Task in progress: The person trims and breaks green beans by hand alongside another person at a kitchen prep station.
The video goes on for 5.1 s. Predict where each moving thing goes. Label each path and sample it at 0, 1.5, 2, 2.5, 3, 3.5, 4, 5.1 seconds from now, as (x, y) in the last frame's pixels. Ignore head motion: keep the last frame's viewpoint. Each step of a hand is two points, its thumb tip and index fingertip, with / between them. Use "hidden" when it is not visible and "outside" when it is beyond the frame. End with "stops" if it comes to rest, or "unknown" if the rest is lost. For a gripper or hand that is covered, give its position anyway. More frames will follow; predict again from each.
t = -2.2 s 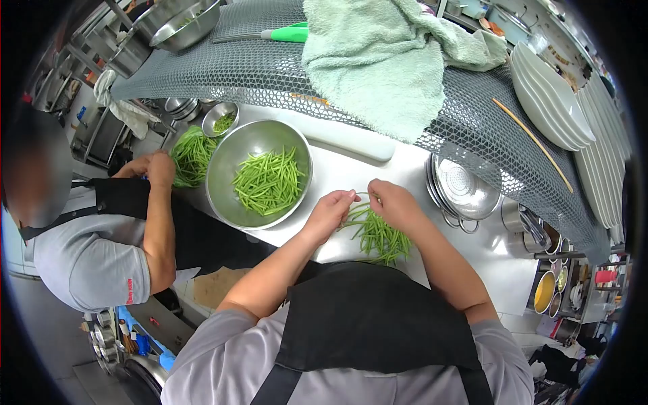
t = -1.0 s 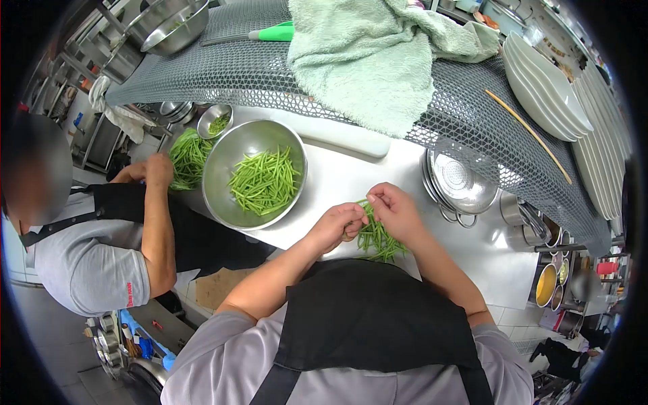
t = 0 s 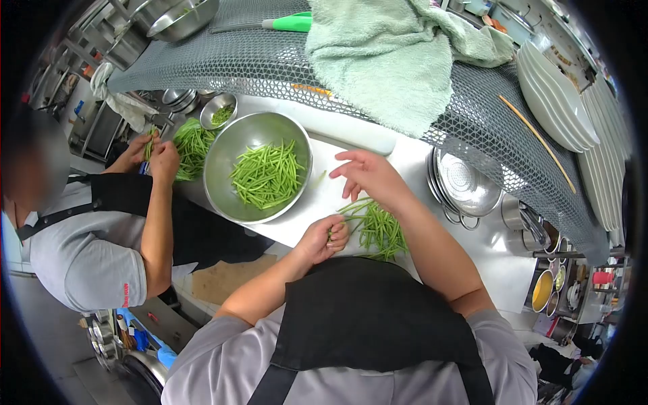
green bean: hidden (356, 209) (383, 181) (383, 184) (369, 198) (336, 165) (350, 159) hidden
handful of green bean ends: (331, 234) hidden (341, 216) (334, 213) (328, 210) (320, 227) (326, 225) hidden
left hand: (339, 215)/(331, 230) (353, 197)/(354, 204) (346, 207)/(351, 212) (365, 210)/(368, 218) (331, 199)/(335, 203) (323, 216)/(328, 220) (328, 215)/(332, 222) (373, 212)/(372, 221)
right hand: (347, 175)/(340, 170) (360, 216)/(362, 220) (382, 184)/(380, 188) (383, 183)/(381, 186) (363, 206)/(369, 207) (356, 201)/(354, 192) (360, 167)/(359, 159) (411, 225)/(412, 223)

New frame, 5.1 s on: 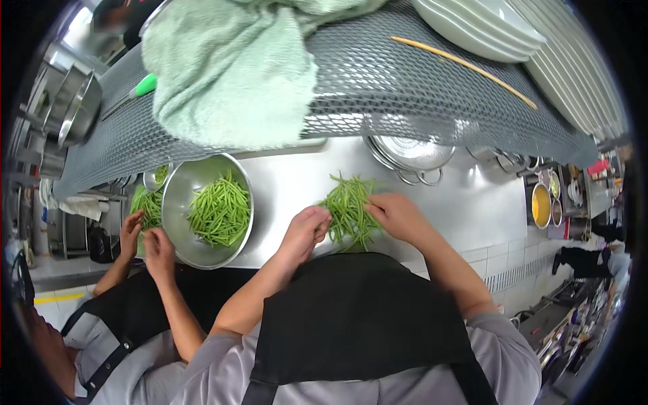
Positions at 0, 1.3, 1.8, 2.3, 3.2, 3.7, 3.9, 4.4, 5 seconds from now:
green bean: hidden (392, 213) (394, 213) (360, 226) hidden hidden hidden hidden hidden
green bean: hidden hidden hidden hidden hidden hidden hidden (370, 187) (348, 210)
handful of green bean ends: hidden (342, 224) (363, 236) (340, 237) (300, 239) (303, 225) (308, 219) (325, 224) hidden
left hand: (324, 211)/(326, 219) (351, 212)/(354, 218) (372, 218)/(373, 233) (351, 212)/(352, 220) (302, 225)/(302, 241) (301, 211)/(308, 221) (307, 206)/(314, 212) (329, 207)/(334, 220) (340, 210)/(338, 221)
right hand: (367, 208)/(368, 204) (398, 210)/(397, 212) (399, 209)/(396, 213) (369, 226)/(364, 232) (340, 174)/(342, 168) (359, 181)/(362, 180) (365, 177)/(367, 178) (377, 183)/(376, 183) (356, 220)/(361, 215)

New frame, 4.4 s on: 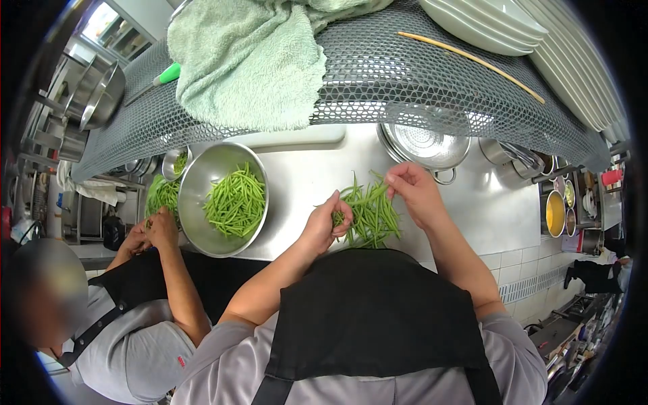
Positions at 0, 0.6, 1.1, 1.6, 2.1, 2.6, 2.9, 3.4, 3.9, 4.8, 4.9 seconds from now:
green bean: (383, 181) (361, 205) (361, 217) (386, 197) (363, 205) (342, 196) hidden hidden hidden hidden hidden
handful of green bean ends: (337, 218) hidden hidden (338, 224) (332, 221) (326, 217) (326, 223) (330, 214) (335, 217) (343, 222) (349, 224)
left hand: (342, 201)/(347, 214) (353, 204)/(351, 215) (353, 210)/(352, 223) (343, 211)/(348, 221) (350, 200)/(353, 208) (328, 204)/(333, 210) (328, 213)/(334, 216) (333, 197)/(339, 207) (358, 200)/(358, 208) (347, 209)/(351, 217) (354, 210)/(356, 221)
right hand: (389, 178)/(389, 178) (368, 215)/(373, 211) (367, 224)/(375, 223) (386, 192)/(381, 195) (375, 206)/(373, 200) (351, 200)/(346, 194) (347, 176)/(342, 163) (383, 205)/(383, 200) (380, 212)/(383, 207) (379, 196)/(380, 200) (379, 195)/(378, 199)

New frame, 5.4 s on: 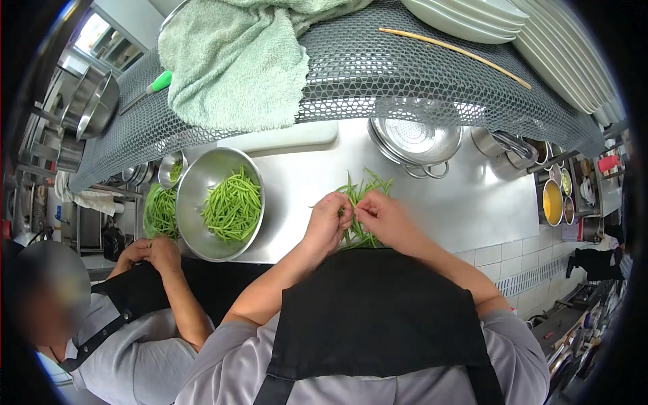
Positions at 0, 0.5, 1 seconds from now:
handful of green bean ends: (341, 212) (325, 229) (294, 220)
left hand: (343, 197)/(346, 203) (328, 218)/(332, 222) (293, 198)/(296, 212)
right hand: (359, 209)/(360, 207) (359, 196)/(360, 190) (366, 209)/(370, 205)

